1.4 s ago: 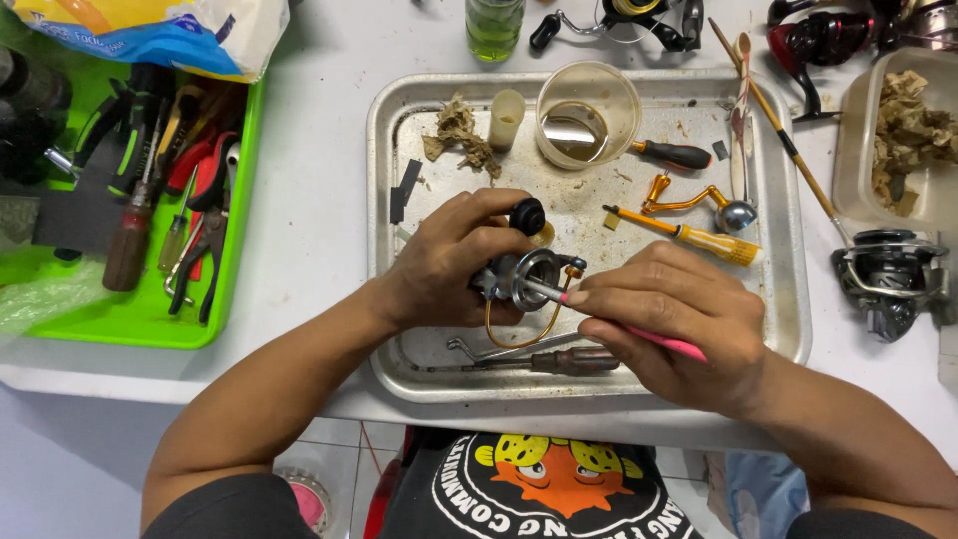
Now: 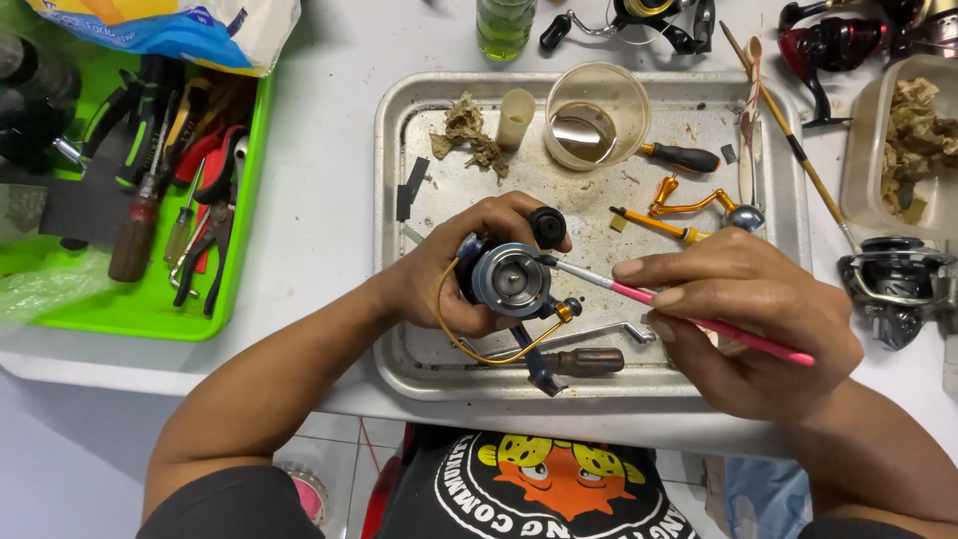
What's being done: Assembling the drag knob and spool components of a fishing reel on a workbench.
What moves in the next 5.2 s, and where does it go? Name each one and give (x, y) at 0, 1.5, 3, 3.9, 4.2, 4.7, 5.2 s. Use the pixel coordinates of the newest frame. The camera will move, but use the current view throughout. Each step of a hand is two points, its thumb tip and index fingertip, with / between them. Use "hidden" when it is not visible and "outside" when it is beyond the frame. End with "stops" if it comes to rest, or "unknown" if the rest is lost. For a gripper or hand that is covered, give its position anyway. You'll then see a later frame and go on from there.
blue and silver spinning reel: (506, 284) (522, 308) (530, 297) (536, 302) (535, 304) (513, 303) (512, 329)
black drag knob: (546, 226) (563, 254) (560, 241) (565, 247) (565, 251) (566, 267) (570, 302)
pink-handled paintbrush: (674, 307) (656, 318) (638, 322) (642, 316) (648, 322) (631, 317) (626, 316)
left hand: (513, 316)/(535, 251) (519, 337)/(553, 283) (539, 329)/(554, 266) (548, 339)/(561, 271) (542, 338)/(557, 275) (514, 348)/(546, 278) (501, 367)/(550, 309)
right hand: (654, 313)/(668, 298) (626, 324)/(623, 316) (607, 318)/(627, 308) (602, 312)/(637, 310) (604, 318)/(632, 302) (598, 329)/(605, 301) (615, 331)/(598, 313)

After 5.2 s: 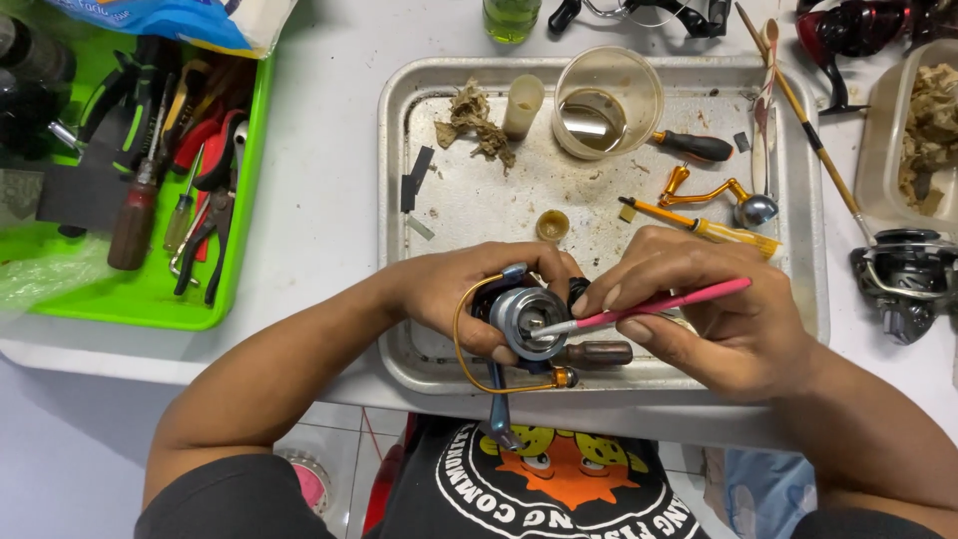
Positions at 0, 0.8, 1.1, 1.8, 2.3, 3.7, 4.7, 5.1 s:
blue and silver spinning reel: (519, 320) (535, 332) (543, 324) (540, 317) (533, 313) (492, 251) (501, 266) (502, 268)
black drag knob: (579, 293) (585, 298) (585, 282) (582, 278) (578, 272) (543, 211) (554, 229) (554, 231)
pink-handled paintbrush: (639, 308) (664, 323) (660, 320) (649, 315) (752, 254) (594, 213) (695, 235) (681, 232)
left hand: (509, 359)/(559, 300) (536, 366)/(569, 317) (542, 363)/(572, 299) (545, 361)/(569, 296) (531, 352)/(563, 291) (493, 293)/(516, 224) (506, 311)/(530, 237) (505, 314)/(532, 239)
right hand: (627, 323)/(610, 305) (641, 334)/(637, 310) (627, 331)/(632, 309) (605, 315)/(613, 302) (711, 253)/(732, 235) (575, 226)/(577, 212) (667, 238)/(680, 226) (653, 239)/(663, 220)

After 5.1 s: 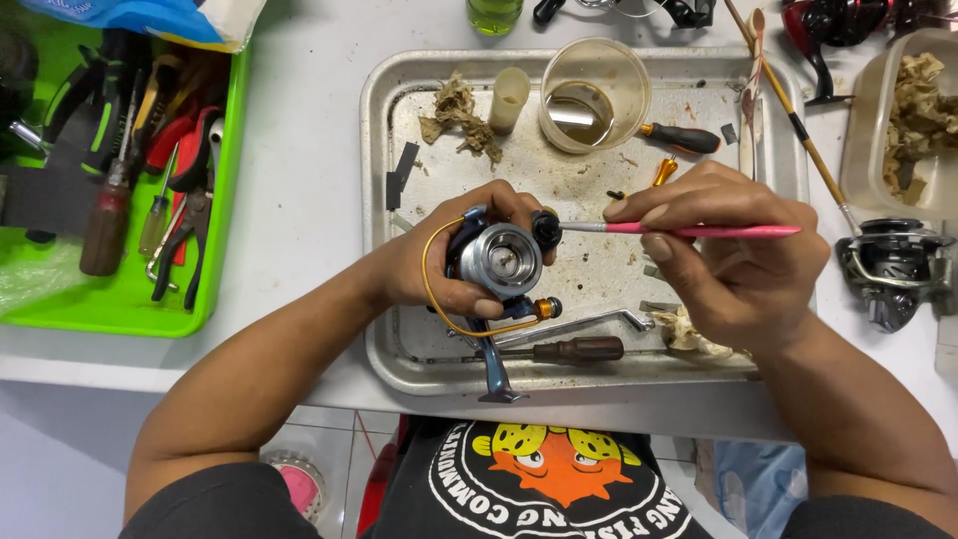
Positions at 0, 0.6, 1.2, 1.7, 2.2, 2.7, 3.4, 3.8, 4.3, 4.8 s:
blue and silver spinning reel: (493, 268) (495, 271) (497, 274) (496, 270) (494, 271) (491, 270) (492, 271) (499, 287) (508, 309) (509, 312)
black drag knob: (545, 229) (549, 234) (549, 237) (549, 232) (550, 235) (550, 232) (551, 235) (561, 245) (566, 262) (566, 264)
pink-handled paintbrush: (674, 229) (681, 214) (672, 230) (679, 217) (674, 200) (676, 216) (683, 227) (687, 243) (672, 235) (690, 223)
left hand: (496, 315)/(523, 237) (500, 321)/(526, 243) (502, 324)/(529, 246) (499, 319)/(528, 241) (502, 322)/(529, 242) (493, 316)/(525, 245) (490, 320)/(526, 244) (501, 335)/(547, 258) (504, 347)/(554, 291) (505, 345)/(554, 296)
right hand: (646, 236)/(656, 217) (658, 217)/(671, 200) (644, 235)/(653, 221) (657, 224)/(662, 212) (657, 195)/(661, 191) (658, 215)/(664, 202) (660, 225)/(669, 217) (656, 240)/(662, 235) (639, 235)/(648, 224) (661, 221)/(674, 213)

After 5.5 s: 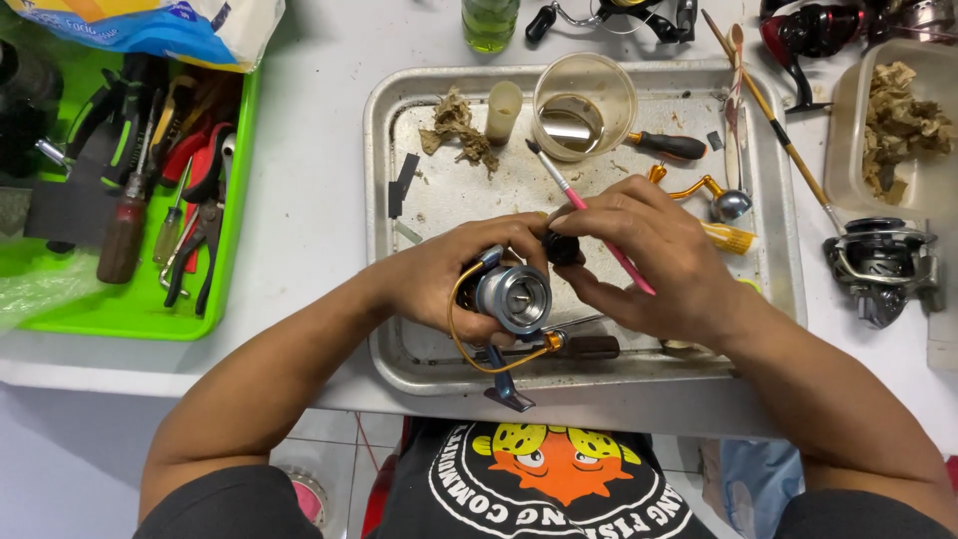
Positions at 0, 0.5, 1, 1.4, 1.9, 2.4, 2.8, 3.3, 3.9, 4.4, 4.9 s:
blue and silver spinning reel: (504, 302) (451, 182) (467, 200) (463, 201) (454, 188) stops
black drag knob: (561, 246) (668, 172) (612, 197) (598, 216) (566, 248) (564, 262) (558, 261) (522, 224) (542, 242) (534, 244) (544, 244)
pink-handled paintbrush: (590, 217) (731, 138) (659, 162) (645, 179) (607, 219) (616, 230) (603, 229) (640, 298) (637, 301) (647, 276) (641, 295)
left hand: (504, 331)/(544, 276) (476, 211)/(457, 141) (482, 222)/(485, 161) (474, 237)/(483, 141) (542, 255)/(551, 238) (541, 269)/(558, 264) (538, 266)/(557, 248) (514, 234)/(512, 213) (529, 251)/(537, 235) (525, 255)/(528, 233) (530, 254)/(537, 235)
right hand: (557, 265)/(561, 227) (652, 198)/(696, 142) (606, 223)/(625, 171) (585, 242)/(614, 195) (548, 271)/(579, 223) (556, 292)/(585, 245) (557, 291)/(576, 243) (633, 311)/(614, 279) (604, 307)/(599, 277) (631, 278)/(613, 262) (616, 296)/(606, 273)

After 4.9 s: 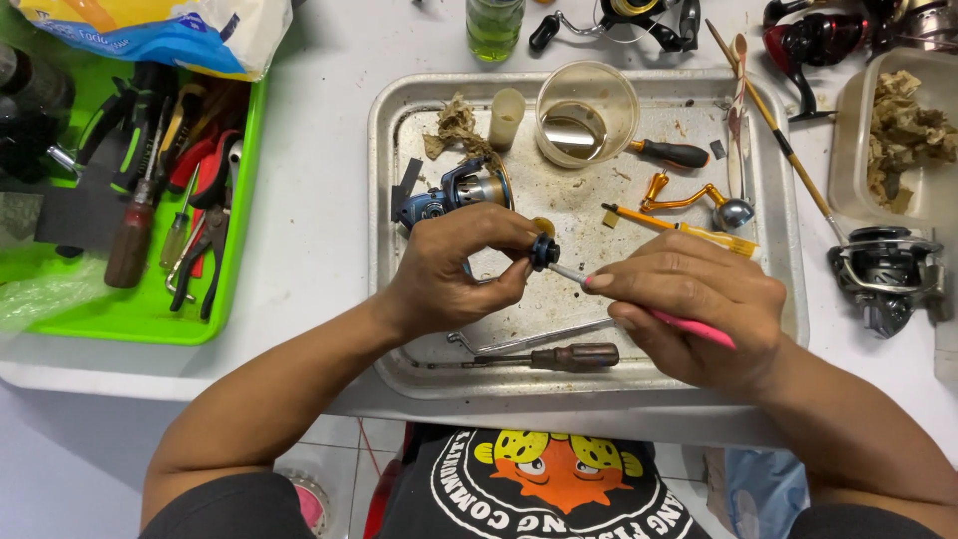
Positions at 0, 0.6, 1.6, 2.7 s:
pink-handled paintbrush: (639, 304) (602, 316) (630, 305) (626, 301)
right hand: (614, 304)/(604, 282) (578, 321)/(578, 301) (604, 305)/(594, 286) (598, 302)/(595, 281)

